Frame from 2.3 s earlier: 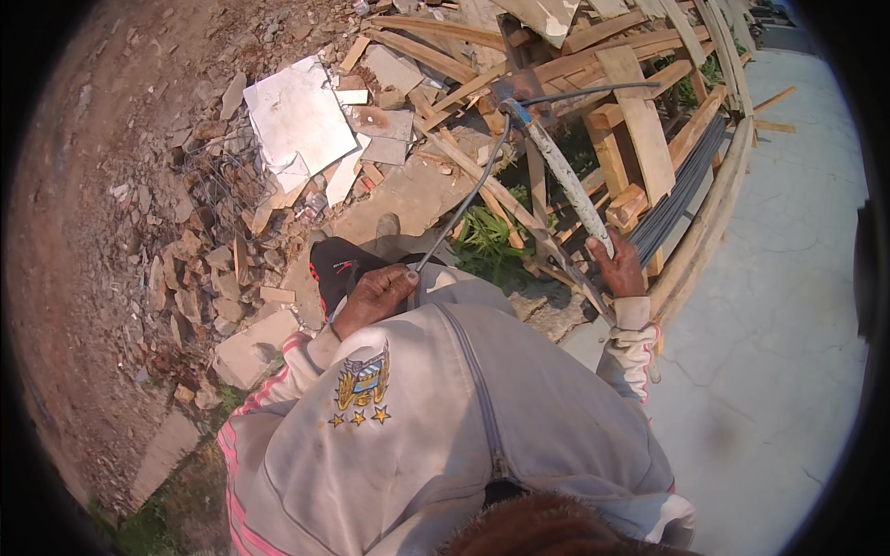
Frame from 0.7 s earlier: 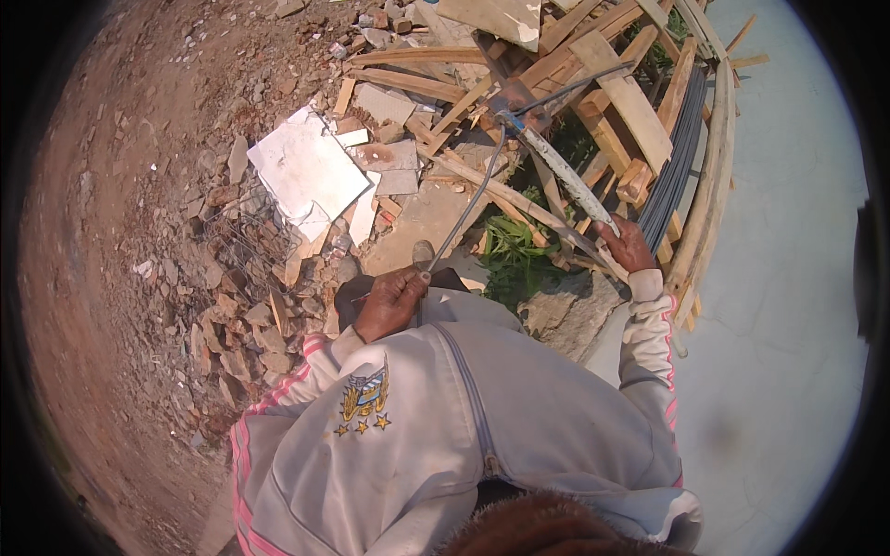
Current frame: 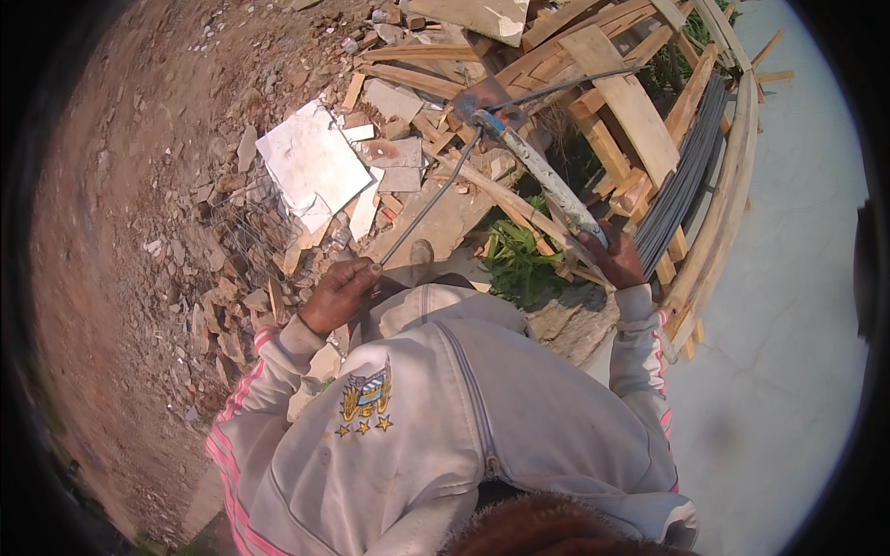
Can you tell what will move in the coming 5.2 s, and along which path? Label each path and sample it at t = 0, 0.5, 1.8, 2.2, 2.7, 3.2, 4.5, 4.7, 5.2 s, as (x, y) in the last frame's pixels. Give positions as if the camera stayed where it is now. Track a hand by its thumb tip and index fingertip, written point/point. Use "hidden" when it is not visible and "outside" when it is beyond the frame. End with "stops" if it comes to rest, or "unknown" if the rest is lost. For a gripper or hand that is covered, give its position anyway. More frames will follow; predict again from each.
thin steel rebar rod: (469, 147) (465, 146) (429, 134) (424, 141) (426, 138) (419, 147) (444, 151) stops
white pipe rebar bender with blue tip: (551, 183) (538, 193) (491, 219) (530, 215) (527, 212) (508, 213) (555, 235) (554, 237) (507, 221)
left hand: (381, 268)/(374, 290) (363, 259)/(354, 282) (316, 162)/(309, 167) (318, 189)/(320, 189) (340, 226)/(339, 235) (347, 233)/(346, 239) (385, 229)/(389, 247) (392, 226)/(395, 242) (404, 196)/(410, 209)
right hand: (584, 235)/(591, 227) (562, 247)/(575, 236) (465, 276)/(484, 288) (502, 275)/(514, 281) (511, 274)/(517, 270) (504, 277)/(514, 273) (539, 296)/(537, 299) (539, 295)/(537, 298) (508, 286)/(515, 284)

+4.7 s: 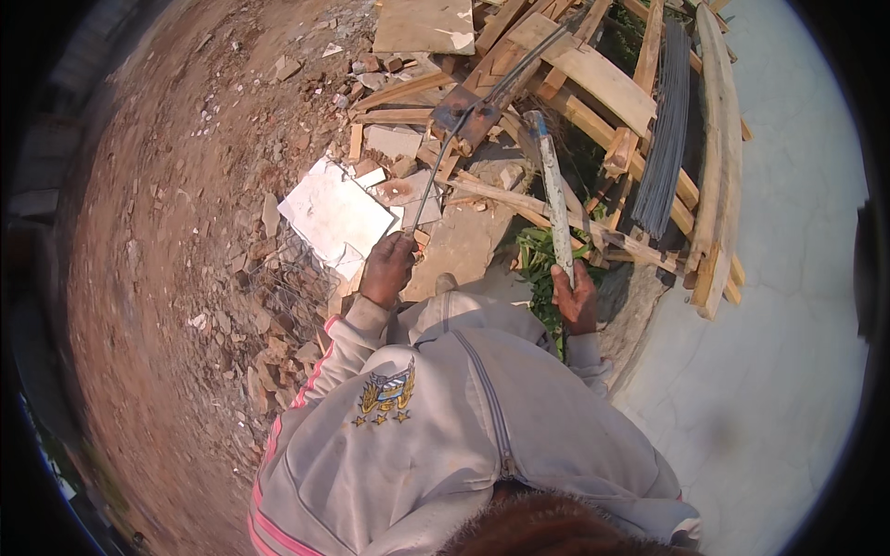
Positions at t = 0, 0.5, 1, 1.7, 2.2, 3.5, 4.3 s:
thin steel rebar rod: (437, 164) (435, 164) (434, 165) (432, 179) (410, 165) (406, 172) (395, 169)
white pipe rebar bender with blue tip: (558, 208) (512, 208) (514, 201) (517, 197) (481, 211) (485, 204) (476, 216)
left hand: (409, 237)/(415, 251) (413, 208)/(421, 218) (410, 218)/(421, 214) (410, 218)/(426, 217) (378, 194)/(394, 197) (358, 227)/(369, 233) (353, 206)/(362, 217)
right hand: (559, 266)/(561, 272) (528, 266)/(536, 264) (530, 255)/(537, 255) (529, 260)/(540, 265) (474, 265)/(488, 269) (488, 257)/(503, 257) (470, 262)/(483, 267)

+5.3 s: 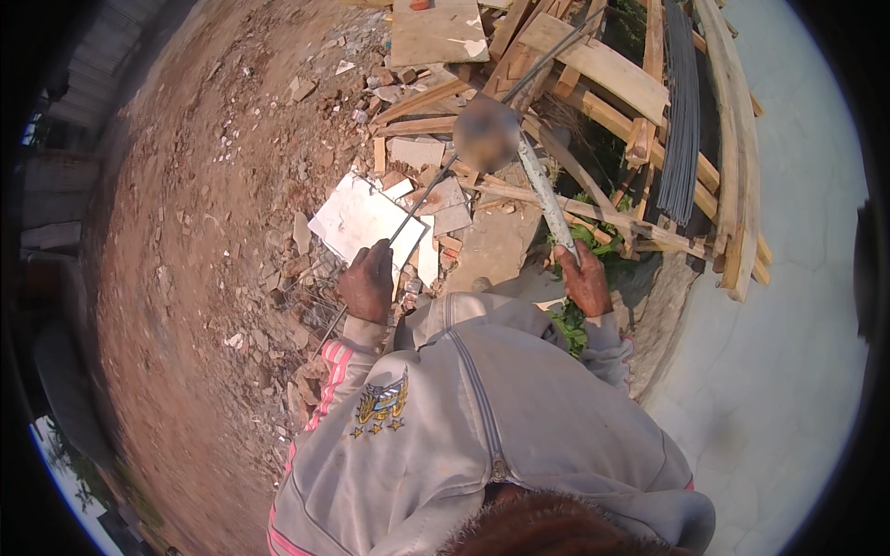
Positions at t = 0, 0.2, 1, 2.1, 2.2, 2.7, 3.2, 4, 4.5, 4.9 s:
thin steel rebar rod: (421, 199) (421, 200) (423, 201) (413, 193) (414, 190) (447, 169) (416, 187) (404, 199) (369, 199) (323, 199)
white pipe rebar bender with blue tip: (547, 199) (546, 199) (521, 201) (494, 215) (493, 216) (511, 207) (540, 198) (540, 195) (573, 227) (412, 239)
left hand: (387, 251)/(385, 241) (389, 251)/(385, 241) (390, 256)/(388, 244) (366, 233)/(379, 232) (364, 228)/(377, 229) (426, 197)/(436, 200) (397, 215)/(395, 204) (385, 227)/(382, 217) (338, 238)/(334, 239) (331, 294)/(319, 254)
right hand: (559, 249)/(565, 249) (560, 249)/(569, 248) (533, 258)/(544, 254) (477, 272)/(492, 280) (477, 271)/(489, 275) (513, 266)/(525, 262) (546, 254)/(548, 259) (555, 247)/(560, 251) (551, 264)/(561, 265) (431, 281)/(440, 257)

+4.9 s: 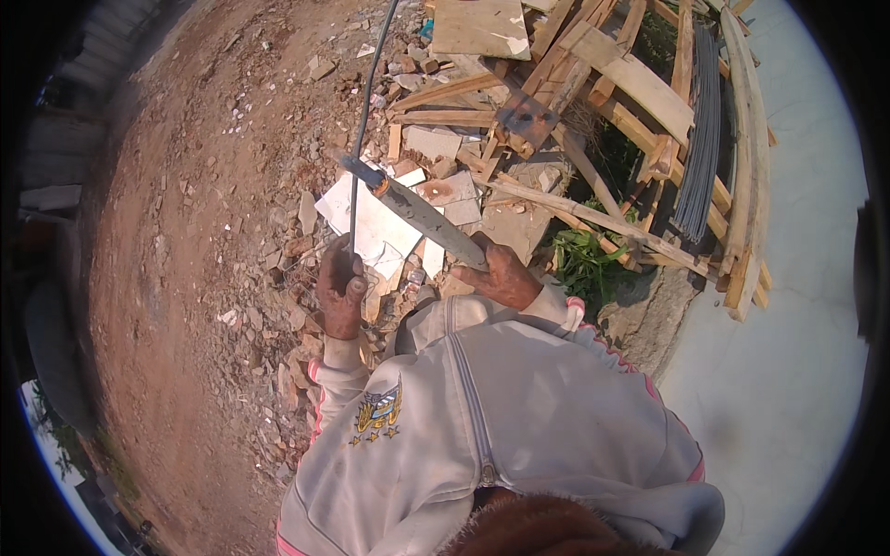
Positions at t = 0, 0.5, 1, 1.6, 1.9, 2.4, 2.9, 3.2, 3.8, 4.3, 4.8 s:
thin steel rebar rod: (355, 181) (283, 245) (294, 312) (356, 344) (364, 324) (365, 299) (342, 254) (330, 237) (371, 275) (369, 257) (421, 258)
white pipe rebar bender with blue tip: (438, 229) (318, 303) (356, 370) (385, 361) (380, 334) (363, 297) (343, 278) (314, 269) (377, 293) stops
claw hammer with orange and black handle: outside outside outside outside outside (645, 210) (540, 345) (539, 355) (507, 297) (496, 284) (507, 286)
left hand: (358, 278)/(343, 237) (314, 290)/(313, 294) (356, 348)/(348, 356) (395, 354)/(382, 358) (387, 334)/(375, 336) (373, 310)/(362, 308) (348, 282)/(339, 273) (329, 255)/(328, 250) (380, 301)/(381, 296) (376, 295)/(366, 285) (393, 281)/(388, 280)
right hand: (456, 272)/(464, 249) (376, 180)/(377, 152) outside outside outside (582, 240)/(591, 227) (531, 377)/(541, 377) (532, 387)/(540, 384) (505, 320)/(514, 320) (500, 307)/(508, 304) (499, 307)/(504, 307)

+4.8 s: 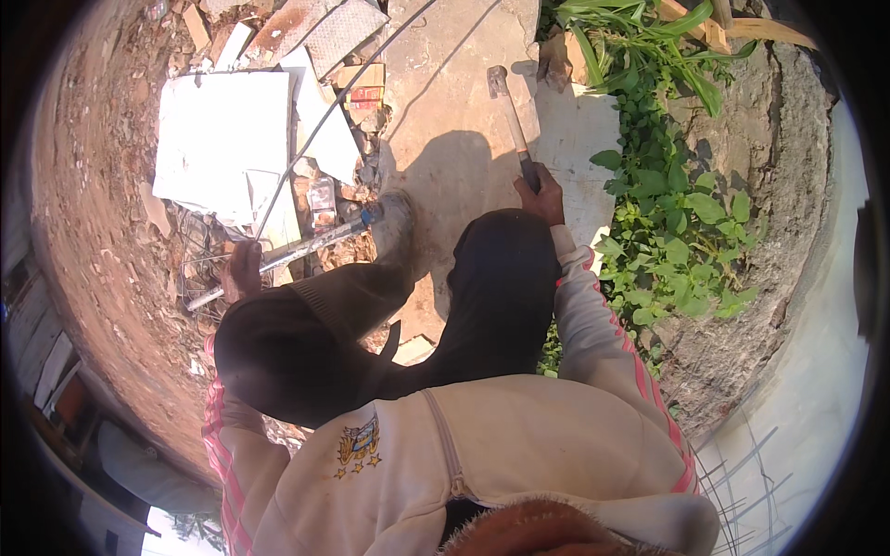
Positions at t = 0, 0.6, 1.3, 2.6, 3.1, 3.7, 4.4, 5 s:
thin steel rebar rod: (295, 161) (410, 95) (408, 111) (393, 123) (398, 117) (387, 107) (398, 110) (404, 110)
claw hammer with orange and black handle: (515, 128) (517, 103) (550, 39) (535, 64) (530, 98) (540, 114) (526, 73) (554, 64)
left hand: (257, 245)/(253, 246) (433, 91)/(426, 82) (383, 136)/(382, 130) (357, 153)/(352, 158) (355, 154)/(357, 153) (341, 137)/(331, 143) (367, 136)/(359, 130) (361, 143)/(360, 137)
right hand: (515, 179)/(525, 174) (518, 147)/(526, 141) (541, 105)/(548, 113) (532, 123)/(540, 120) (528, 148)/(539, 145) (538, 171)/(550, 170) (530, 131)/(543, 131) (539, 125)/(546, 126)

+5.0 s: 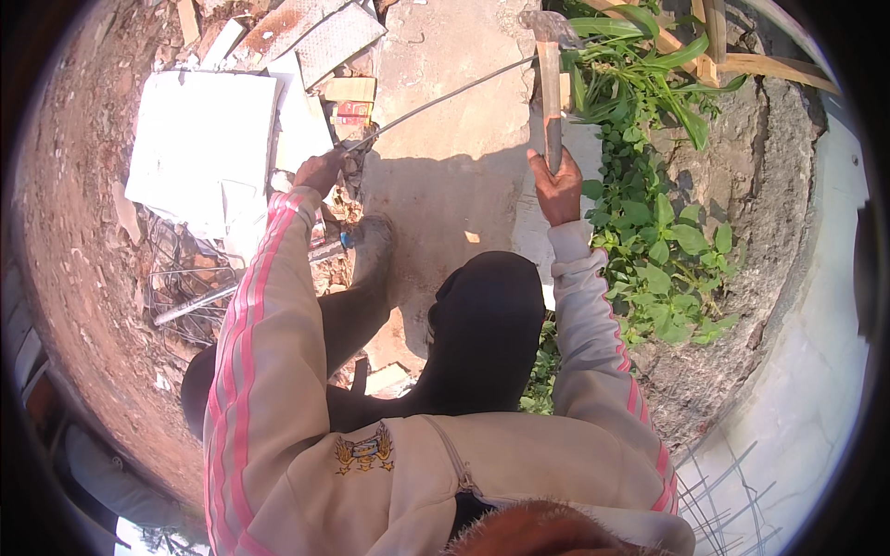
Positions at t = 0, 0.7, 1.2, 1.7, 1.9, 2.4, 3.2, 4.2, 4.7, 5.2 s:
thin steel rebar rod: (387, 128) (385, 134) (385, 132) (382, 132) (377, 137) (370, 148) (376, 137) (384, 142) stops
claw hammer with orange and black handle: (551, 90) (582, 87) (507, 130) (516, 118) (493, 101) (527, 107) (535, 111) (541, 89) (485, 123) (568, 90)
left hand: (340, 161)/(339, 154) (342, 157)/(336, 163) (346, 155)/(337, 165) (344, 159)/(334, 166) (345, 160)/(336, 168) (349, 172)/(344, 175) (339, 159)/(329, 164) (355, 163)/(348, 163) (356, 162)/(349, 165) (352, 172)/(344, 173)
right hand: (532, 152)/(538, 153) (548, 150)/(554, 155) (510, 176)/(519, 174) (518, 165)/(528, 166) (504, 171)/(517, 167) (517, 175)/(526, 180) (530, 169)/(540, 170) (523, 144)/(533, 144) (498, 170)/(510, 167) (541, 151)/(547, 148)

